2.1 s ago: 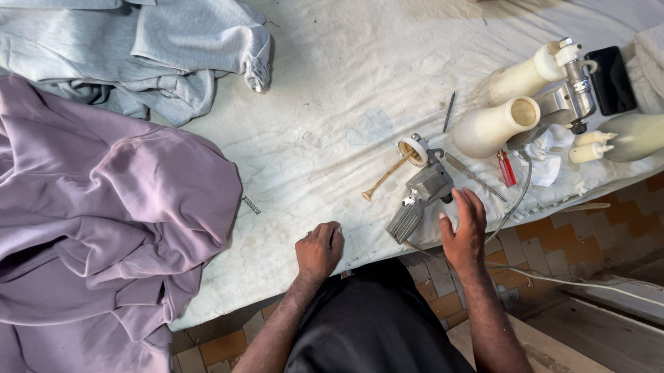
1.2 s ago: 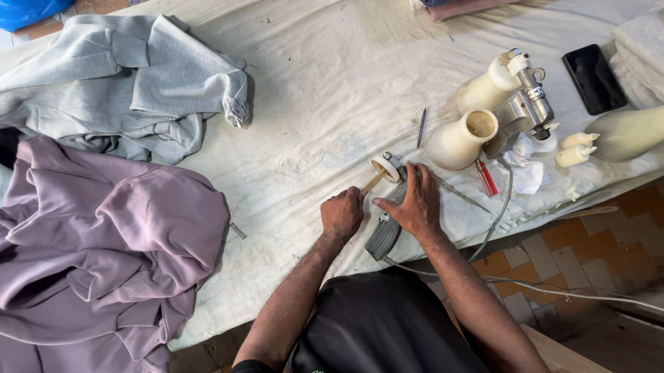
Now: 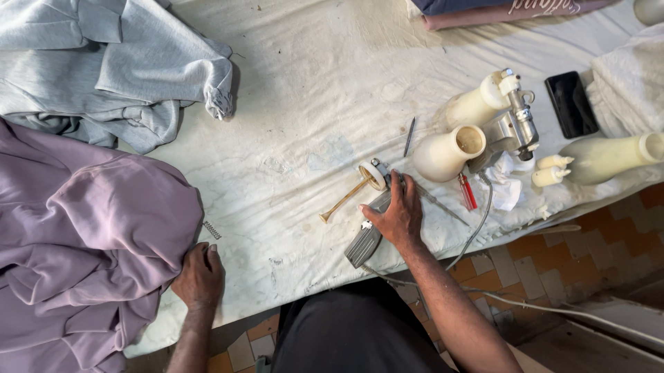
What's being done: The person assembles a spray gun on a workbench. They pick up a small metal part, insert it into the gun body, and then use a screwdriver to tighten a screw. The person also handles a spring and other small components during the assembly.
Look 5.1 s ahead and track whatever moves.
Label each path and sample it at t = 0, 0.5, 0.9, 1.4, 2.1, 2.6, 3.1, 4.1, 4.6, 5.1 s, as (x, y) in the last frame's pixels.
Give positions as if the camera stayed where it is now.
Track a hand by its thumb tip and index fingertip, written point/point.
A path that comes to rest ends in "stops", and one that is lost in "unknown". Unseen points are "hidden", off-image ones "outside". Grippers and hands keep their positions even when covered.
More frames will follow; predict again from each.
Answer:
left hand: (214, 246)/(207, 243) (212, 249)/(194, 238) (209, 248)/(189, 237) (208, 252)/(189, 243) (208, 249)/(189, 239) (214, 247)/(183, 232) (213, 246)/(189, 227) stops

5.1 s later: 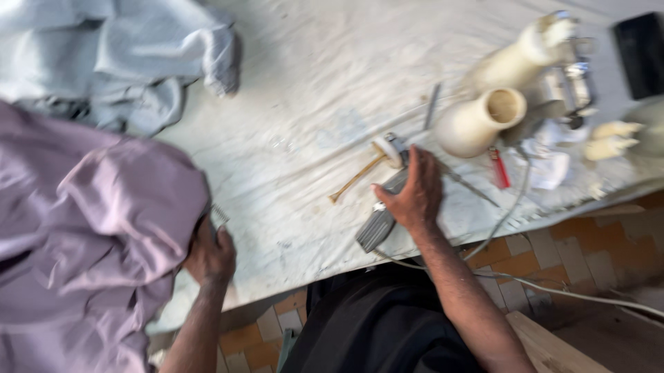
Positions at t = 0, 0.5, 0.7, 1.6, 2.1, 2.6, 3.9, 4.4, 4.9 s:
small metal coil spring: (220, 213) (220, 213) (220, 213) (220, 213) (220, 213) (220, 213) (241, 215) (360, 190) (353, 199)
left hand: (224, 227)/(204, 209) (221, 223)/(198, 207) (221, 223)/(199, 207) (219, 224)/(197, 207) (219, 224)/(199, 208) (221, 224)/(202, 208) (252, 211)/(240, 195) (364, 205)/(359, 170) (337, 207)/(364, 186)
right hand: (376, 186)/(415, 145) (370, 188)/(410, 146) (369, 188)/(409, 147) (368, 189)/(407, 148) (384, 203)/(417, 168) (601, 190)/(611, 199) (592, 161)/(640, 188) (592, 157)/(641, 178) (596, 153)/(642, 184)

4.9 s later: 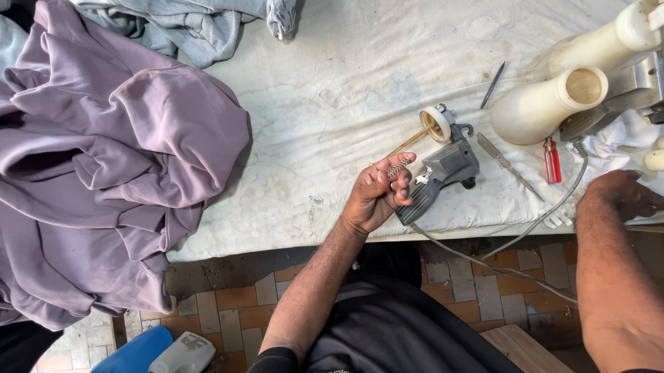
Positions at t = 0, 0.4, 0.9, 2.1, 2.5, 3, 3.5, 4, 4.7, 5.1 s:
small metal coil spring: (397, 168) (390, 161) (363, 153) (306, 131) stops
left hand: (382, 171)/(411, 156) (385, 167)/(399, 151) (365, 159)/(371, 142) (321, 132)/(303, 93) (303, 119)/(284, 97) (283, 124)/(279, 107) (285, 124)/(281, 109) (286, 123)/(281, 109) (286, 124)/(283, 112) (287, 125)/(282, 114)
right hand: (656, 169)/outside (651, 167)/outside (650, 166)/outside (651, 168)/outside stops

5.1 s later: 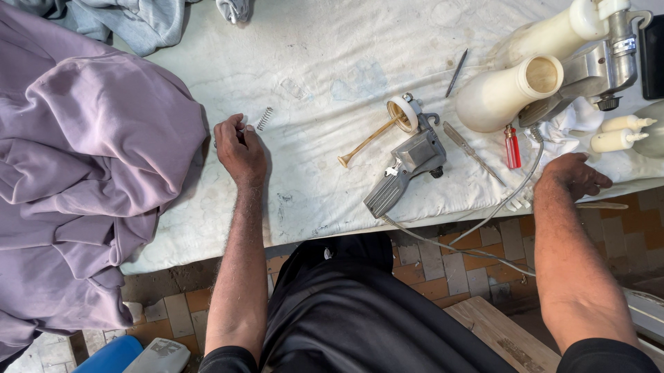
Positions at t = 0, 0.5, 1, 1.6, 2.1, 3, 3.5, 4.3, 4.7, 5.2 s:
grey spray gun body with suction tube: (416, 154) (416, 154) (416, 154) (416, 154) (416, 154) (419, 167) (420, 169) stops
clear-handled tester screwdriver: (473, 153) (473, 153) (473, 153) (473, 153) (470, 144) (459, 107) (453, 80) (425, 87) (436, 74) (477, 137)
left hand: (245, 118)/(239, 106) (244, 119)/(240, 107) (246, 121)/(242, 109) (239, 123)/(234, 113) (303, 149)/(304, 135) (409, 204)/(410, 155) (411, 204)/(413, 156) stops
right hand: (590, 151)/(623, 184) (593, 149)/(623, 182) (598, 154)/(621, 180) (541, 179)/(534, 182) (460, 161)/(470, 149) (450, 151)/(450, 137) (455, 136)/(444, 123) (448, 153)/(439, 139) (454, 159)/(443, 136) (473, 192)/(477, 172)

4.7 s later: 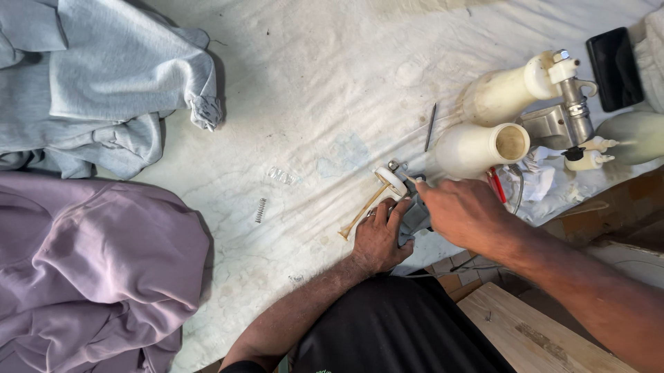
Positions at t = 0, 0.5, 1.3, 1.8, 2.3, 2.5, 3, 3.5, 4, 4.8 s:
clear-handled tester screwdriver: (414, 180) (460, 201) (468, 226) stops
red screwdriver handle: (497, 186) (497, 186) (477, 206) (447, 183) (437, 183) (441, 187) (432, 188) hidden hidden hidden
dark metal screwdriver shaft: (431, 126) (431, 126) (423, 135) (407, 150) (396, 157) (398, 160) (397, 161) (409, 170) (404, 163) (407, 168)
left hand: (410, 243)/(406, 198) (408, 243)/(404, 198) (429, 118)/(421, 112) (398, 141)/(400, 143) (384, 149)/(388, 151) (389, 154)/(393, 157) (396, 159)/(397, 163) (407, 242)/(383, 223) (404, 251)/(381, 205) (403, 252)/(400, 199)
right hand: (442, 206)/(426, 182) (463, 218)/(463, 198) (478, 206)/(470, 204) (440, 189)/(437, 178) (431, 184)/(427, 173) (426, 185)/(424, 173) (415, 185)/(415, 163) (439, 185)/(425, 169) (428, 174)/(433, 172) (431, 185)/(420, 177)

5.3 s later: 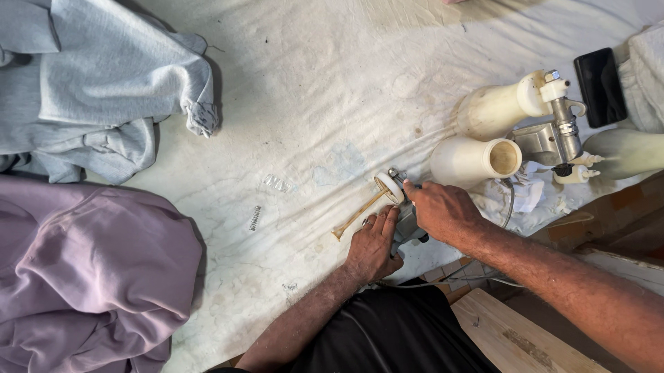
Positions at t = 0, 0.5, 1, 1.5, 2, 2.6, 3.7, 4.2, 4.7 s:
dark metal screwdriver shaft: (402, 179) (397, 174) (399, 180) (402, 171) (399, 171) (403, 174) (400, 173) (399, 167) (433, 209)
left hand: (391, 258)/(393, 207) (394, 250)/(390, 201) (391, 253)/(383, 204) (394, 244)/(388, 202) (395, 246)/(390, 204) (396, 246)/(392, 205) (393, 247)/(390, 204) (393, 240)/(389, 199) (394, 238)/(387, 199)
right hand: (423, 202)/(411, 183) (410, 202)/(403, 177) (415, 208)/(408, 186) (424, 185)/(412, 177) (422, 178)/(418, 185) (418, 186)/(412, 181) (418, 188)/(407, 177) (413, 184)/(404, 173) (441, 233)/(438, 209)

